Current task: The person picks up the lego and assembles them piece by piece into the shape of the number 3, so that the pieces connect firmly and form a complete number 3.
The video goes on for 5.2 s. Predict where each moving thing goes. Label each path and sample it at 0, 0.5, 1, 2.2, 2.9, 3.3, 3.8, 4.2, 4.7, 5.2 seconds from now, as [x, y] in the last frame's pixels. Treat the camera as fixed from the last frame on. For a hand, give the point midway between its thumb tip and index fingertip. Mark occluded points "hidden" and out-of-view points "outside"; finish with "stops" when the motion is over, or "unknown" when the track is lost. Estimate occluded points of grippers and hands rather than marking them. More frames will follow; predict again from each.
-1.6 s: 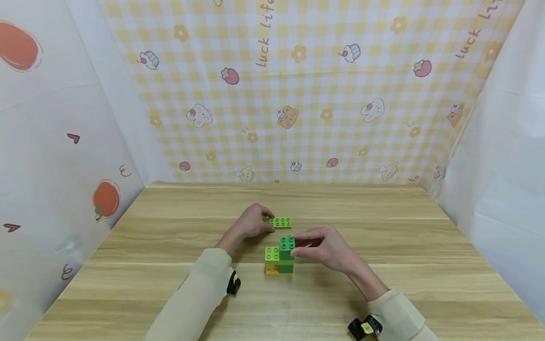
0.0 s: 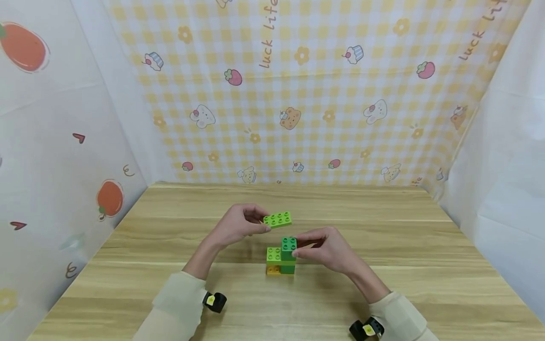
flat lime green lego plate: [278, 220] [277, 225] [277, 232] [281, 241] [281, 242] [281, 241] [280, 240] [281, 241] [281, 241] [281, 225]
left hand: [266, 225] [265, 231] [265, 238] [268, 246] [268, 248] [268, 247] [268, 246] [267, 253] [263, 260] [267, 249]

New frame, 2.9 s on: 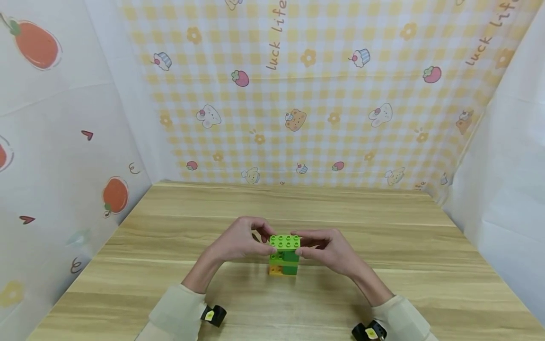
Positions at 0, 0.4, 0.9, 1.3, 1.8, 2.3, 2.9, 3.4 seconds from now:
flat lime green lego plate: [285, 242] [285, 242] [284, 241] [285, 242] [285, 242] [285, 226] [286, 213] hidden
green and yellow lego stack: [284, 262] [284, 262] [284, 262] [284, 262] [284, 262] [285, 252] [288, 242] hidden
left hand: [272, 248] [273, 247] [272, 246] [271, 253] [267, 260] [271, 249] [272, 237] unknown
right hand: [292, 244] [291, 245] [293, 246] [293, 246] [293, 257] [293, 248] [296, 237] unknown

